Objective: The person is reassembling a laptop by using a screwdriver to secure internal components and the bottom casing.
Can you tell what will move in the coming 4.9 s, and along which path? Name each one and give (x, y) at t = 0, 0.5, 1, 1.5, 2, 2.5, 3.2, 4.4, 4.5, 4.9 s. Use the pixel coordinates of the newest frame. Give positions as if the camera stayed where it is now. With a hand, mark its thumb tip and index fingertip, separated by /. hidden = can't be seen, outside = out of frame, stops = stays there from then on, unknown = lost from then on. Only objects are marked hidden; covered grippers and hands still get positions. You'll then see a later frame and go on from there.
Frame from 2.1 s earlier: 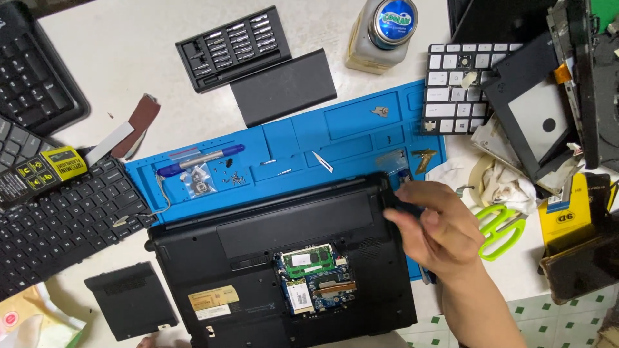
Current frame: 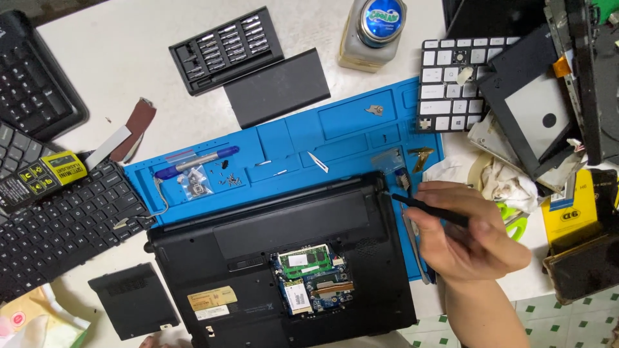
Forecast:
black precision screwdriver: (440, 213) (470, 212) (423, 314) (397, 337) (407, 345) (431, 301) (420, 307) (414, 307) stops
right hand: (414, 211)/(479, 225) (458, 207)/(534, 204) (416, 320)/(473, 299) (392, 342)/(440, 320) (405, 345)/outside (430, 302)/(475, 292) (417, 312)/(458, 301) (410, 308)/(451, 303) stops

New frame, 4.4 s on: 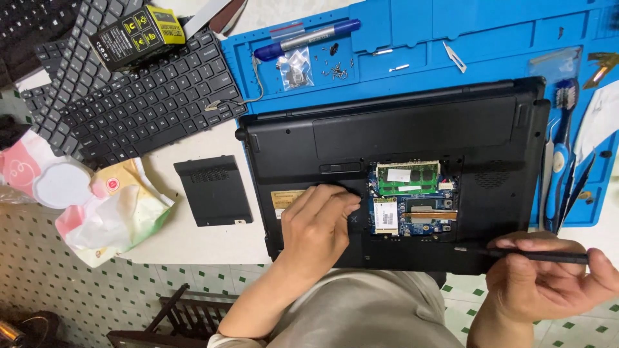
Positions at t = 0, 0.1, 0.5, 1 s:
left hand: (346, 193)/(354, 202) (343, 191)/(357, 199) (348, 191)/(359, 197) (296, 219)/(298, 211)
right hand: (517, 255)/(593, 256) (518, 256)/(592, 257) (516, 253)/(592, 259) (537, 237)/(612, 246)

